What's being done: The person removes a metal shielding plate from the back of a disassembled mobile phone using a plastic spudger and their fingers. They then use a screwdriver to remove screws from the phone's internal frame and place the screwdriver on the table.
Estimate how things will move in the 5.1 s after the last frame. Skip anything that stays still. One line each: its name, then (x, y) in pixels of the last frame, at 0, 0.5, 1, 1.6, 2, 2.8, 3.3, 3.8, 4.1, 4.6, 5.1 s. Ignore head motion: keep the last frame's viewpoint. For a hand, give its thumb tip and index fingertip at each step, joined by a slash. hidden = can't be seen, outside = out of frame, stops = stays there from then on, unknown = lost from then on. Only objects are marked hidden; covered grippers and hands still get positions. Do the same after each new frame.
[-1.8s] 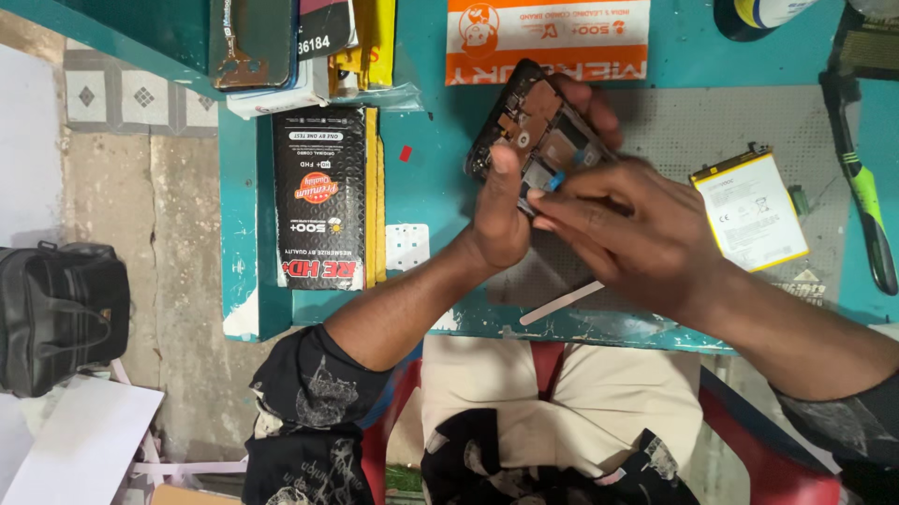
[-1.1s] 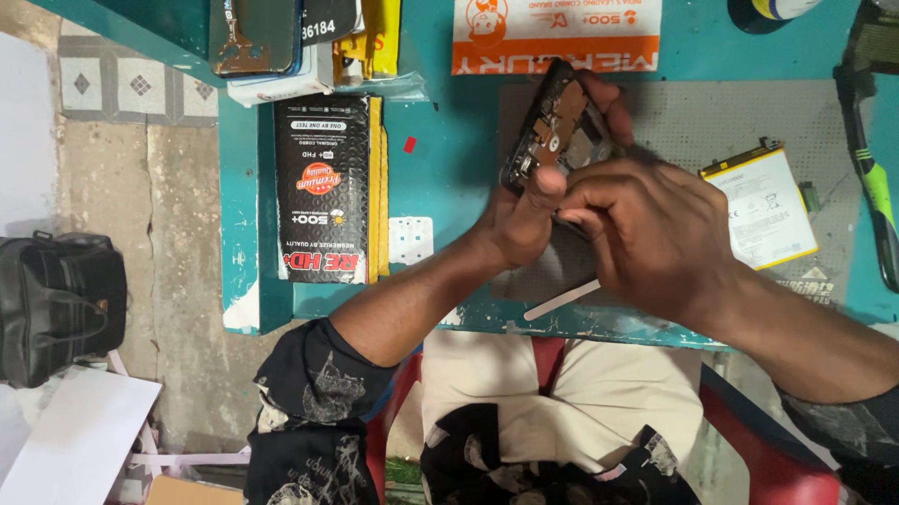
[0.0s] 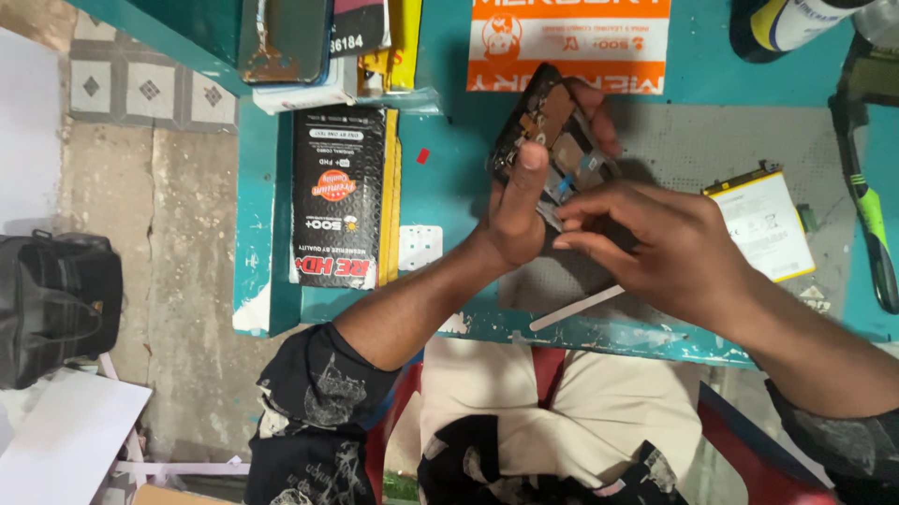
disassembled phone frame: (559, 151) (553, 146) (556, 143) (566, 148) (583, 155) (585, 157) (584, 159) (581, 160) (544, 146) (540, 147) (560, 155)
left hand: (532, 154)/(590, 109) (522, 149)/(584, 101) (514, 135)/(589, 101) (539, 154)/(601, 103) (571, 208)/(633, 131) (560, 190)/(633, 130) (563, 174)/(627, 128) (541, 153)/(627, 123) (466, 101)/(568, 92) (478, 117)/(570, 98) (497, 141)/(606, 110)
right hand: (566, 246)/(570, 207) (573, 242)/(571, 213) (585, 245)/(562, 206) (568, 252)/(578, 202) (570, 241)/(583, 222) (576, 222)/(594, 218) (582, 214)/(599, 210) (588, 206)/(606, 205) (651, 189)/(662, 181) (562, 247)/(585, 210) (561, 251)/(567, 226)

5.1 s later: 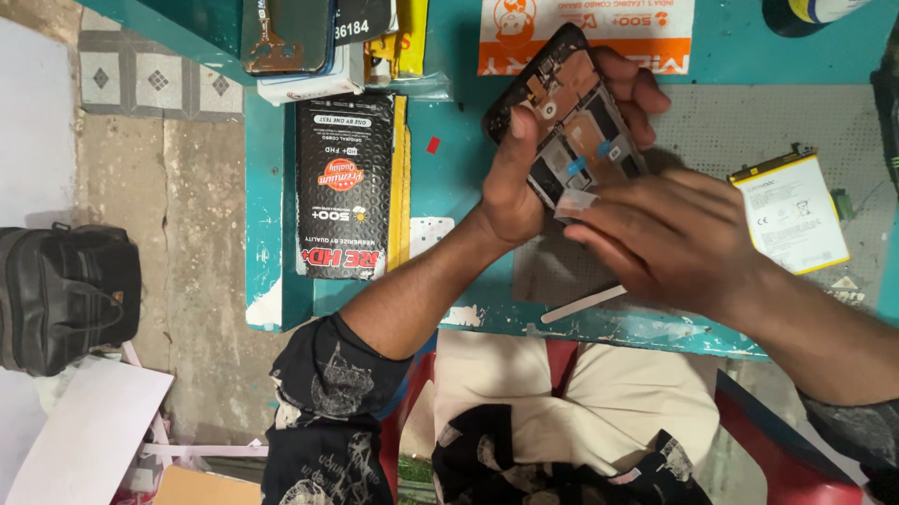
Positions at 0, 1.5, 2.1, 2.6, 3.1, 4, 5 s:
disassembled phone frame: (572, 133) (582, 143) (584, 143) (588, 142) (562, 131) (542, 117) (682, 44)
left hand: (505, 119)/(621, 85) (520, 105)/(642, 97) (533, 106)/(649, 92) (532, 104)/(652, 92) (475, 79)/(614, 64) (428, 79)/(580, 53) (637, 142)/(595, 42)
right hand: (571, 235)/(578, 209) (606, 205)/(569, 205) (586, 213)/(594, 189) (572, 206)/(596, 192) (578, 213)/(593, 193) (575, 248)/(564, 241) (675, 116)/(705, 100)

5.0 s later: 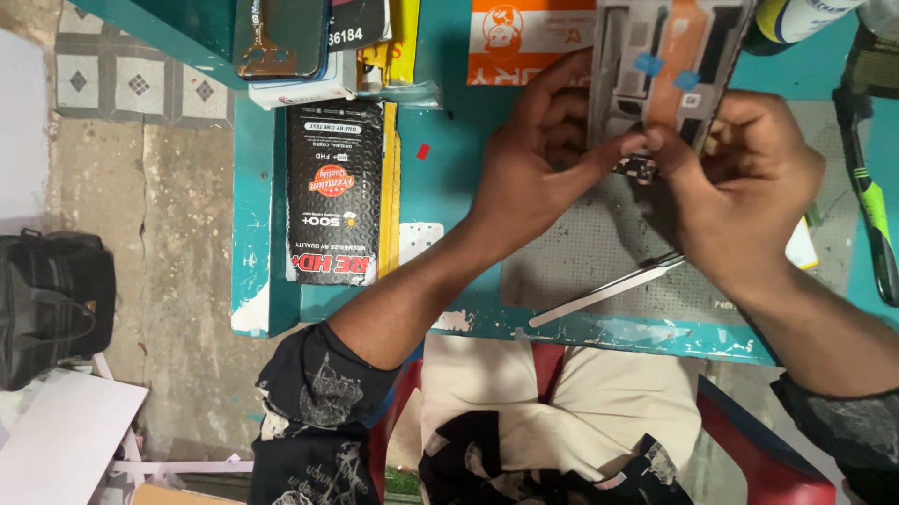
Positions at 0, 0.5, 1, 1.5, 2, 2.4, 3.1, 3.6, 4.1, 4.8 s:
disassembled phone frame: (666, 59) (673, 56) (676, 53) (661, 57) (639, 62) (622, 69) (607, 75) (617, 70) (625, 71) (602, 87)
left hand: (623, 153)/(582, 54) (597, 139)/(587, 66) (609, 142)/(602, 66) (604, 126)/(599, 73) (583, 108)/(581, 117) (567, 106)/(563, 132) (559, 87)/(568, 130) (575, 93)/(586, 103) (584, 113)/(586, 114) (547, 97)/(550, 125)
right hand: (659, 128)/(688, 113) (668, 122)/(699, 106) (672, 111)/(693, 93) (656, 127)/(683, 113) (638, 155)/(668, 140) (624, 159)/(657, 149) (616, 167)/(640, 144) (628, 152)/(650, 143) (631, 149)/(649, 139) (621, 159)/(642, 149)

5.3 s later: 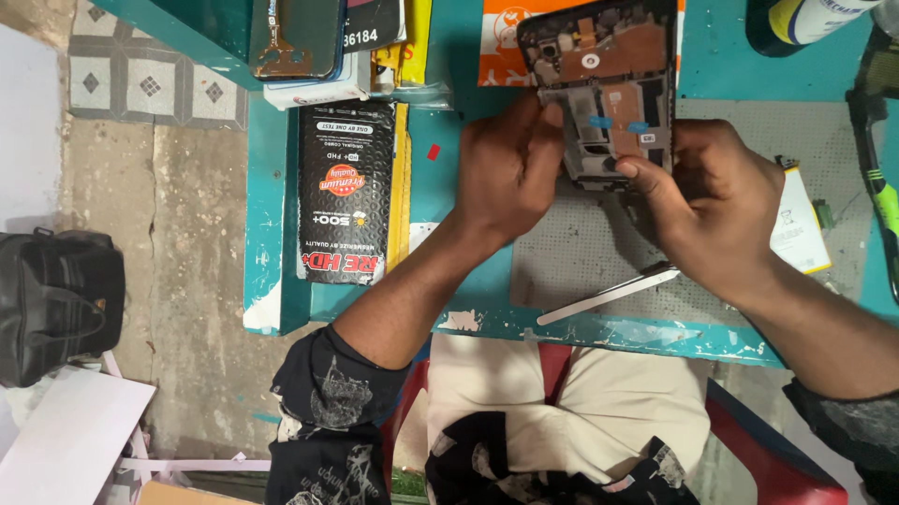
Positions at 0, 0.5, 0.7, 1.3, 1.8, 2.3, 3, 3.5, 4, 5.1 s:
disassembled phone frame: (604, 95) (589, 104) (594, 96) (597, 91) (629, 74) (639, 71) (641, 68) (648, 73) (665, 61) (650, 70)
left hand: (552, 116)/(545, 138) (544, 119)/(535, 139) (549, 119)/(535, 138) (545, 111)/(541, 134) (592, 121)/(589, 104) (609, 141)/(598, 93) (608, 143)/(598, 109) (615, 151)/(599, 113) (626, 154)/(615, 145) (615, 144)/(602, 127)
right hand: (630, 163)/(658, 155) (620, 177)/(656, 158) (623, 172)/(657, 157) (625, 164)/(655, 150) (639, 148)/(654, 140) (648, 145)/(668, 137) (647, 145)/(666, 138) (649, 151)/(662, 134) (670, 151)/(692, 134) (662, 153)/(685, 135)

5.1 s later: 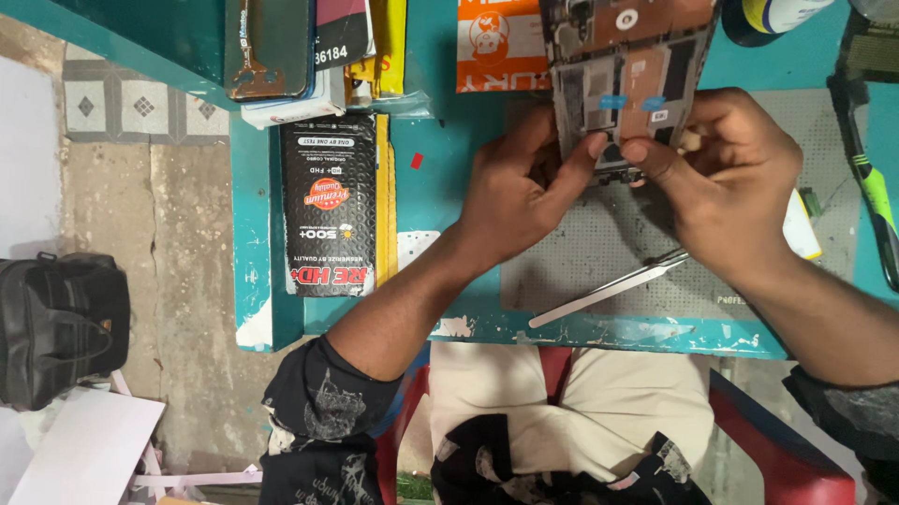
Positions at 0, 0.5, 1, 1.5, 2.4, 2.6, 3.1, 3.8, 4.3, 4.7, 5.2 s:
disassembled phone frame: (625, 73) (558, 115) (556, 124) (582, 154) (588, 91) (589, 92) (595, 95) (619, 109) (604, 95) (591, 98) (588, 94)
left hand: (595, 148)/(582, 131) (581, 182)/(544, 29) (472, 107)/(591, 90) (503, 111)/(632, 127) (537, 106)/(572, 84) (537, 105)/(572, 93) (547, 120)/(574, 122) (578, 144)/(600, 141) (553, 118)/(565, 140) (544, 112)/(567, 117) (535, 113)/(560, 123)
right hand: (643, 154)/(665, 135) (623, 184)/(616, 159) (623, 160)/(652, 132) (628, 163)/(615, 163) (607, 172)/(627, 99) (601, 176)/(622, 100) (613, 155)/(613, 115) (632, 160)/(615, 111) (629, 167)/(611, 115) (613, 165)/(611, 130) (616, 159)/(606, 112)

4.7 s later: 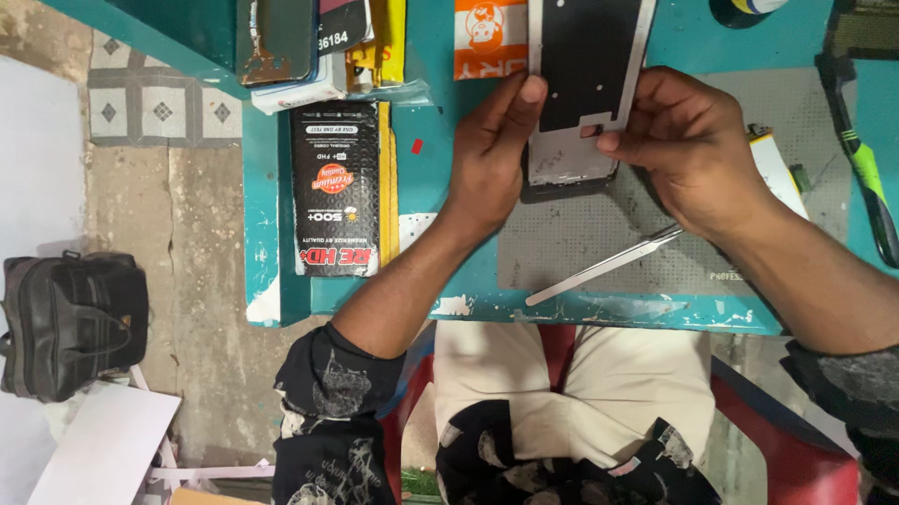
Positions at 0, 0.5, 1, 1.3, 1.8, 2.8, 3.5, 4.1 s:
disassembled phone frame: (584, 77) (581, 73) (567, 115) (570, 93) (542, 92) (592, 129) (555, 125) (485, 111)
left hand: (538, 90)/(562, 98) (529, 93)/(556, 105) (537, 135)/(562, 43) (533, 73)/(523, 54) (441, 87)/(532, 32) (520, 165)/(622, 103) (471, 141)/(581, 84) (371, 104)/(503, 60)
right hand: (609, 144)/(604, 109) (611, 138)/(600, 91) (603, 159)/(573, 131) (628, 119)/(583, 122) (613, 147)/(599, 124) (563, 201)/(582, 192) (565, 193)/(583, 188) (569, 212)/(587, 205)

